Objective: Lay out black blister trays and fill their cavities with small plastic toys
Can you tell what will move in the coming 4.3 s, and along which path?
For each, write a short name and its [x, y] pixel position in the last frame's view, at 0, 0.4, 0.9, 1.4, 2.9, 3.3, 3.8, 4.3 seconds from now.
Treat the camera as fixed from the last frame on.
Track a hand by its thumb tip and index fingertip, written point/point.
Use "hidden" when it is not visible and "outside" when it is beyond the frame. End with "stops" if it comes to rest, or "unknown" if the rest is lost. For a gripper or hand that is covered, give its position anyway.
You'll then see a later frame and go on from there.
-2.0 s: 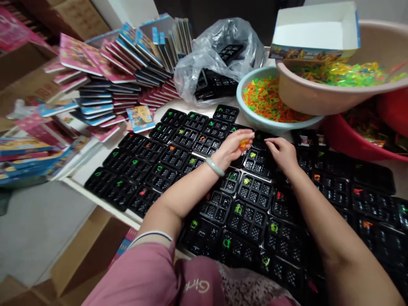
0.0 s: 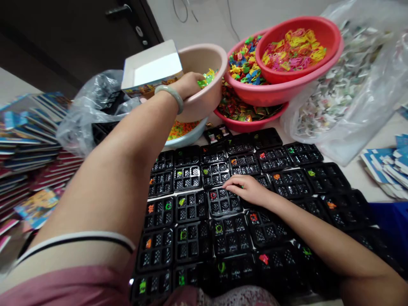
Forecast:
bunch of colorful plastic toy keys: [205, 80] [198, 64] [197, 97] [235, 158] [237, 166] [226, 164] [226, 167] [229, 171]
yellow toy key: hidden hidden hidden hidden hidden hidden [277, 125] [275, 135]
left hand: [207, 93]/[205, 85] [202, 76]/[200, 63] [205, 89]/[204, 83] [246, 151]/[240, 146] [248, 167]/[245, 159] [235, 166]/[232, 158] [237, 167]/[234, 160] [239, 173]/[236, 165]
right hand: [227, 187]/[222, 191] [226, 193]/[221, 195] [236, 152]/[229, 146] [245, 155]/[246, 155] [259, 149]/[256, 149] [256, 152]/[253, 152] [279, 127]/[272, 126] [257, 162]/[258, 160]

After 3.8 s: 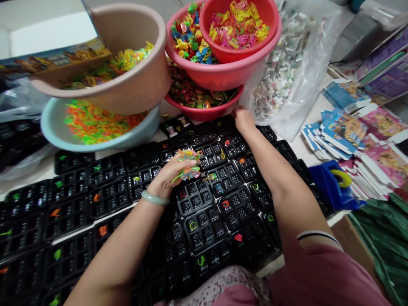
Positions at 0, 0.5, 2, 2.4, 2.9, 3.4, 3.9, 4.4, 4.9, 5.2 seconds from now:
bunch of colorful plastic toy keys: [187, 166] [191, 169] [191, 198] [191, 208] [186, 212] [202, 211] [238, 188] [232, 179] [233, 176] [248, 173]
pale yellow toy key: [222, 155] [222, 156] [219, 145] stops
orange toy key: hidden hidden hidden hidden hidden hidden [247, 175] [245, 134] [266, 127] [267, 126]
left hand: [198, 164]/[195, 157] [202, 170]/[199, 162] [202, 200]/[200, 187] [203, 211]/[200, 197] [196, 214]/[195, 199] [214, 212]/[212, 200] [253, 191]/[248, 178] [247, 182]/[243, 172] [246, 176]/[241, 168] [262, 174]/[256, 164]
right hand: [237, 116]/[231, 116] [222, 154]/[222, 151] [233, 168]/[232, 169] [223, 190]/[224, 189] [223, 188]/[225, 189] [204, 195]/[197, 191] [247, 172]/[244, 169] [246, 131]/[245, 130] [272, 123]/[270, 122] [259, 155]/[255, 151]

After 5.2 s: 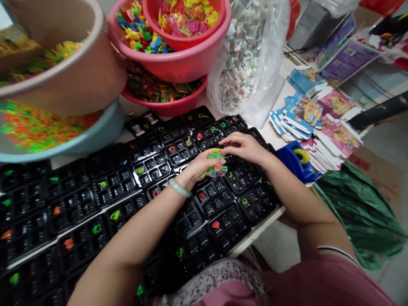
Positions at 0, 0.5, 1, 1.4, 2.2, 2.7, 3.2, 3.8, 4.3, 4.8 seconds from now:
bunch of colorful plastic toy keys: [215, 164] [222, 167] [208, 169] [206, 170] [226, 181] [250, 194] [251, 193] [251, 193] [218, 195] [218, 200]
light green toy key: hidden [237, 138] [233, 139] [262, 124] [257, 131] stops
green toy key: hidden hidden hidden hidden hidden hidden [263, 181] [282, 165] [289, 171] [289, 171]
left hand: [226, 163]/[223, 155] [234, 166]/[232, 158] [220, 167]/[218, 158] [219, 168]/[216, 159] [240, 182]/[237, 170] [264, 197]/[258, 182] [266, 194]/[263, 183] [266, 194]/[262, 182] [229, 191]/[226, 178] [229, 197]/[227, 184]
right hand: [224, 145]/[220, 142] [237, 140]/[237, 141] [236, 140]/[233, 140] [263, 125]/[260, 125] [267, 149]/[265, 151] [255, 180]/[255, 183] [268, 184]/[263, 180] [286, 169]/[280, 168] [253, 200]/[250, 197] [253, 191]/[254, 192]

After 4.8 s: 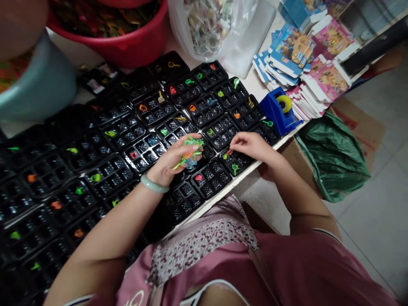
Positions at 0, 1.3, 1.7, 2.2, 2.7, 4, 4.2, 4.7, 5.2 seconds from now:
bunch of colorful plastic toy keys: [189, 153] [184, 167] [190, 175] [194, 174] [170, 173] [153, 211] [134, 217] [129, 226] [130, 235]
pink toy key: [228, 153] [227, 125] stops
lime green toy key: [235, 168] [243, 145] stops
green toy key: hidden hidden hidden hidden hidden [167, 179] [169, 169] [121, 207] [121, 207]
left hand: [200, 148]/[199, 138] [191, 161]/[190, 149] [197, 166]/[196, 156] [199, 161]/[200, 154] [176, 164]/[177, 155] [152, 203]/[156, 189] [132, 208]/[136, 193] [128, 215]/[130, 201] [130, 229]/[137, 207]
right hand: [229, 145]/[230, 146] [248, 142]/[246, 142] [202, 184]/[192, 173] [200, 165]/[197, 167] [203, 139]/[202, 140] [165, 172]/[169, 171] [168, 163]/[170, 164] [187, 192]/[188, 192] [136, 213]/[142, 208]

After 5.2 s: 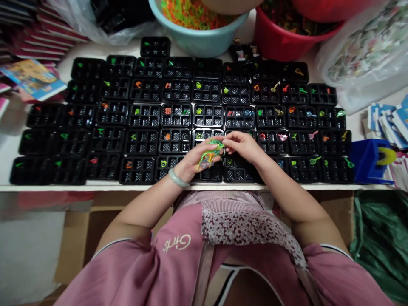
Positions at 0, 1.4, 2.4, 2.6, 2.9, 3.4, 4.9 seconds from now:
bunch of colorful plastic toy keys: [212, 153] [200, 139] [184, 117] [181, 117] [178, 116] [177, 122] [175, 128]
translucent green toy key: hidden hidden [216, 91] [213, 82] [206, 99] hidden [212, 86]
left hand: [219, 148]/[225, 139] [211, 132]/[212, 130] [191, 107]/[195, 103] [188, 107]/[191, 102] [184, 107]/[188, 103] [183, 111]/[187, 107] [181, 117]/[185, 113]
right hand: [221, 142]/[223, 143] [209, 126]/[207, 126] [217, 88]/[215, 90] [215, 82]/[212, 84] [206, 92]/[206, 92] [207, 104]/[203, 100] [211, 124]/[208, 125]

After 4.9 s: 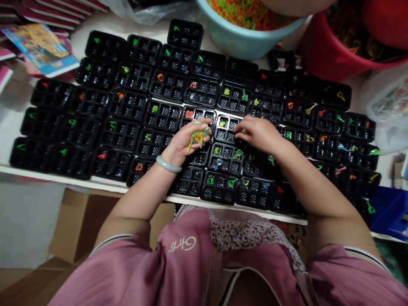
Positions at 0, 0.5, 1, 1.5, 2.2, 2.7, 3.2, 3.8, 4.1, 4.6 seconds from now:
bunch of colorful plastic toy keys: [198, 138] [196, 136] [212, 123] [213, 124] [231, 133] [255, 111] [256, 104] [245, 95] [237, 92] [226, 83]
left hand: [208, 128]/[211, 121] [204, 128]/[207, 121] [221, 117]/[222, 111] [225, 117]/[225, 112] [246, 115]/[245, 113] [266, 96]/[267, 99] [268, 89]/[269, 90] [261, 95]/[255, 92] [250, 90]/[247, 88] [241, 76]/[236, 75]
right hand: [236, 138]/[232, 137] [226, 157]/[220, 154] [273, 101]/[275, 97] [242, 127]/[235, 121] [239, 129]/[232, 127] [264, 107]/[260, 111] [293, 69]/[291, 69] [248, 88]/[248, 88] [244, 78]/[247, 81] [258, 61]/[256, 61]

